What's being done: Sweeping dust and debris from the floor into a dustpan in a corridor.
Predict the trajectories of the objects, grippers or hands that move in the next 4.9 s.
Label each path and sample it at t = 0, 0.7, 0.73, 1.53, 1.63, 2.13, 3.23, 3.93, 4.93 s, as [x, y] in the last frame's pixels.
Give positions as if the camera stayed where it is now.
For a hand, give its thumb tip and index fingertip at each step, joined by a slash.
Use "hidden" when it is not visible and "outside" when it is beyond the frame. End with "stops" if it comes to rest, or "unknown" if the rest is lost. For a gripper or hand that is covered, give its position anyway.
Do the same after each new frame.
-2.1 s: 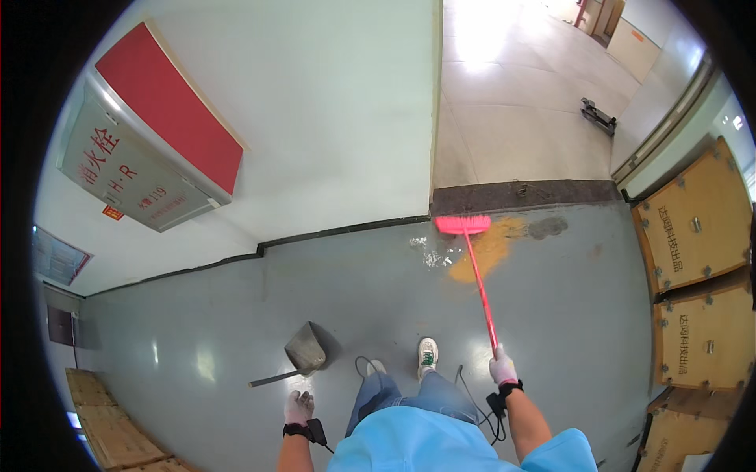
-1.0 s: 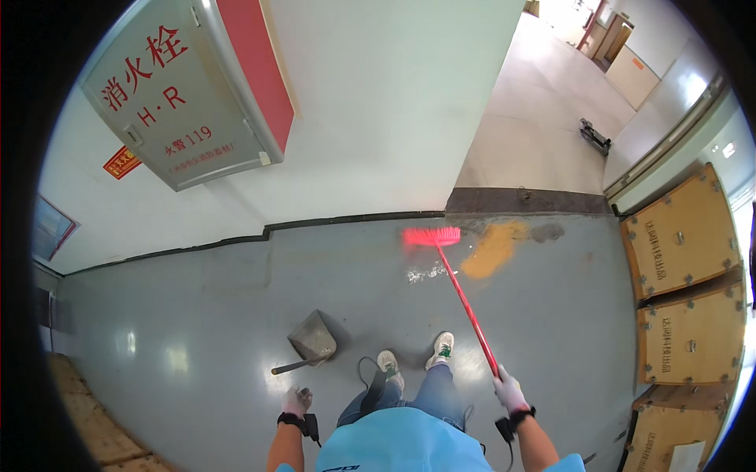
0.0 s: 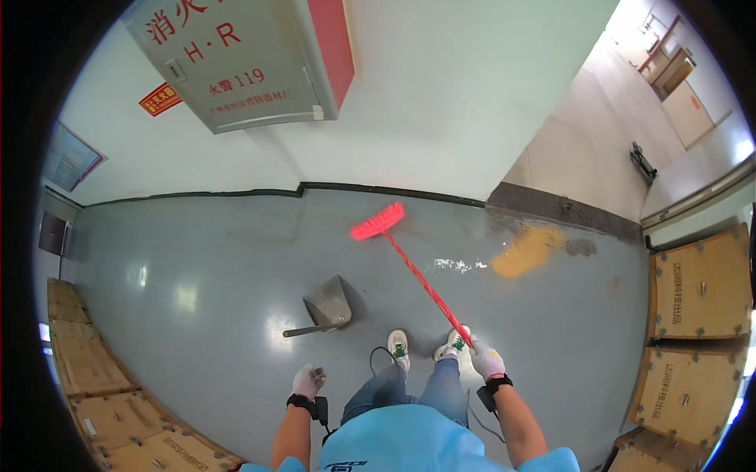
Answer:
red broom with pink bristles: [379, 224] [399, 263] [394, 261] [484, 264] [473, 247] [445, 212] [513, 201] [510, 203] [483, 196]
left hand: [310, 362]/[316, 366] [328, 355]/[334, 358] [330, 356]/[336, 359] [411, 352]/[410, 353] [440, 330]/[434, 328] [500, 289]/[501, 293] [541, 300]/[541, 306] [539, 302]/[538, 307] [524, 286]/[523, 288]
right hand: [477, 351]/[478, 342] [530, 395]/[529, 383] [526, 387]/[524, 375] [602, 383]/[601, 371] [586, 373]/[585, 359] [564, 325]/[551, 323] [600, 339]/[590, 335] [598, 338]/[588, 334] [587, 320]/[576, 314]

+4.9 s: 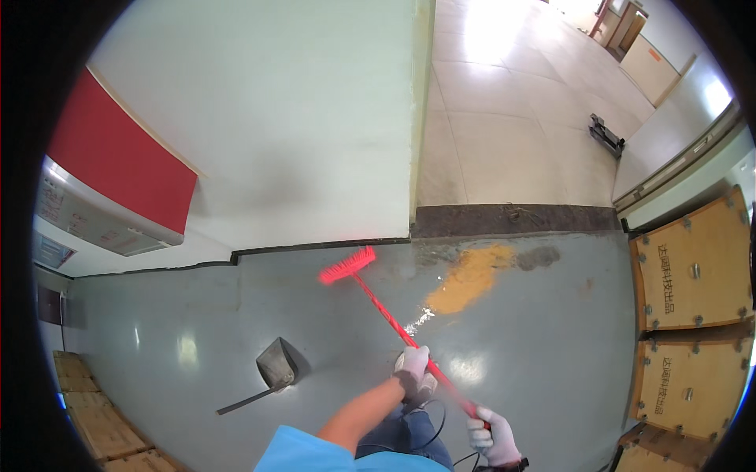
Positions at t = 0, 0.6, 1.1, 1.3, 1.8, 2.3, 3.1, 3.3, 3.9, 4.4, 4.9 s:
red broom with pink bristles: [350, 267] [371, 268] [394, 261] [362, 265] [410, 269] [401, 270] [457, 217] [457, 226] [476, 273] [499, 221] [494, 281]
left hand: [431, 349]/[431, 351] [438, 365]/[438, 368] [458, 360]/[458, 364] [440, 356]/[440, 360] [468, 376]/[466, 379] [453, 371]/[452, 375] [369, 353]/[370, 350] [322, 375]/[321, 372] [297, 391]/[299, 395] [278, 441]/[285, 442] [285, 415]/[289, 421]
right hand: [482, 411]/[471, 400] [489, 441]/[483, 428] [497, 437]/[489, 424] [485, 428]/[478, 416] [501, 456]/[496, 443] [487, 446]/[482, 433] [484, 372]/[487, 361] [485, 386]/[490, 373] [495, 463]/[501, 450] [502, 350]/[507, 341] outside/[496, 461]

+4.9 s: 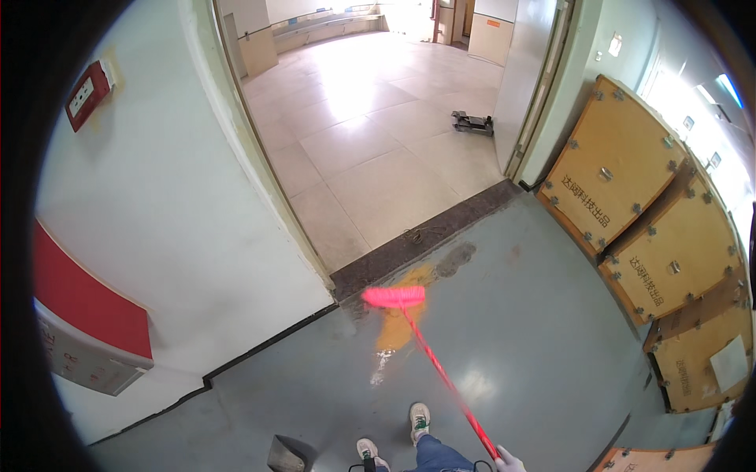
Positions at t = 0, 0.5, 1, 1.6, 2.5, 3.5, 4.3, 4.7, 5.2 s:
red broom with pink bristles: [397, 297] [438, 211] [403, 314] [409, 322] [449, 328] [455, 332] [602, 290] [629, 263] [639, 294]
bundled black cord: [417, 237] [417, 237] [380, 313] [380, 351] [380, 351] [372, 337] hidden hidden [675, 157]
left hand: outside outside outside outside [353, 382]/[352, 376] [372, 353]/[369, 343] [438, 281]/[434, 282] [513, 239]/[511, 238] [689, 167]/[689, 162]
right hand: [498, 455]/[500, 442] [460, 290]/[463, 289] [470, 446]/[474, 433] [456, 447]/[458, 438] outside outside [526, 448]/[521, 453] [593, 386]/[589, 394] [622, 372]/[618, 379]

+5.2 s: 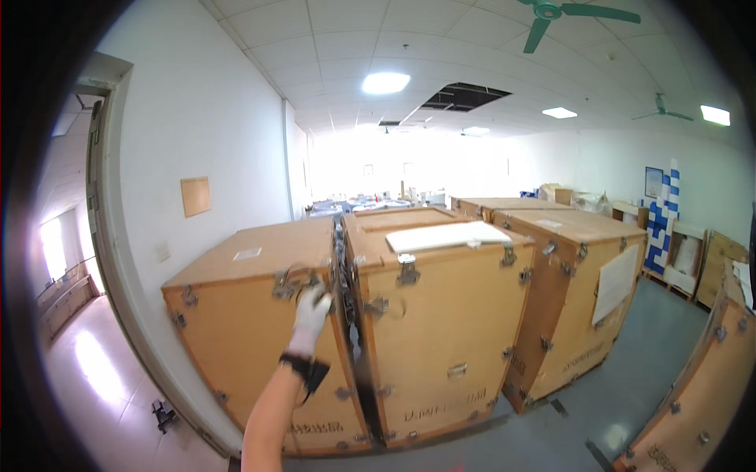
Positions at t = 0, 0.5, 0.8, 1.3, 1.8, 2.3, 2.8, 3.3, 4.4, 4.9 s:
red broom with pink bristles: [451, 468] [433, 471] outside outside hidden hidden hidden hidden hidden hidden
bundled black cord: [317, 287] [412, 230] [412, 230] hidden hidden hidden hidden hidden hidden hidden
left hand: [329, 298]/[325, 287] [370, 367]/[372, 367] outside unknown
right hand: outside [512, 451]/[518, 451] [532, 467]/[538, 463] outside outside unknown

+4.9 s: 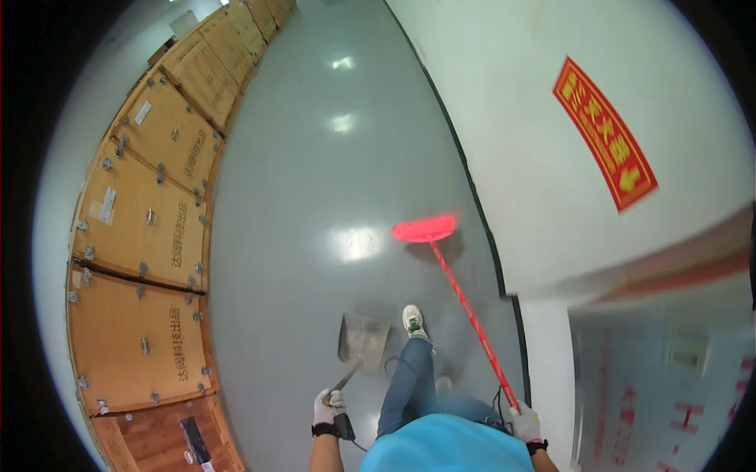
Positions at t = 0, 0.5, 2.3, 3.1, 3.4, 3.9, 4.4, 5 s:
red broom with pink bristles: [426, 230] [398, 116] [378, 32] [404, 70] [405, 78] [410, 120] [440, 200] [460, 318]
gray long-handled dustpan: [363, 341] [344, 222] [346, 86] [314, 132] [313, 164] [292, 224] [294, 304] [309, 367]
left hand: [326, 386]/[329, 392] [306, 223]/[307, 227] [315, 66]/[315, 66] [281, 113]/[281, 113] [281, 144]/[280, 146] [259, 227]/[260, 230] [260, 305]/[259, 311] [263, 405]/[263, 412]
right hand: [513, 410]/[516, 404] [483, 244]/[486, 246] [406, 54]/[411, 56] [439, 129]/[447, 131] [446, 139]/[450, 142] [463, 202]/[464, 205] [482, 350]/[488, 344] [471, 457]/[480, 450]

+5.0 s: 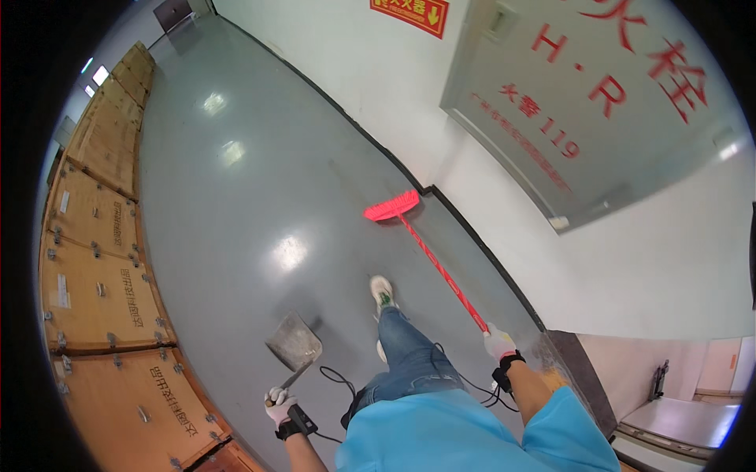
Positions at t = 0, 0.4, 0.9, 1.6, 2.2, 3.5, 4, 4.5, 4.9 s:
red broom with pink bristles: [393, 208] [448, 252] [527, 336] [530, 423] [466, 383] [553, 370] [520, 395] [561, 381] [491, 399]
gray long-handled dustpan: [294, 343] [336, 404] [416, 457] outside outside [433, 436] [453, 411] [472, 408] [467, 407]
left hand: [265, 388]/[269, 396] [315, 443]/[321, 448] outside outside outside [393, 455]/[394, 464] [414, 415]/[411, 421] [448, 405]/[445, 411] [451, 407]/[451, 411]
right hand: [486, 330]/[490, 321] [528, 362]/[529, 353] [566, 440]/[567, 431] outside [570, 427]/[567, 419] [519, 465]/[524, 458] outside outside/[494, 470] outside

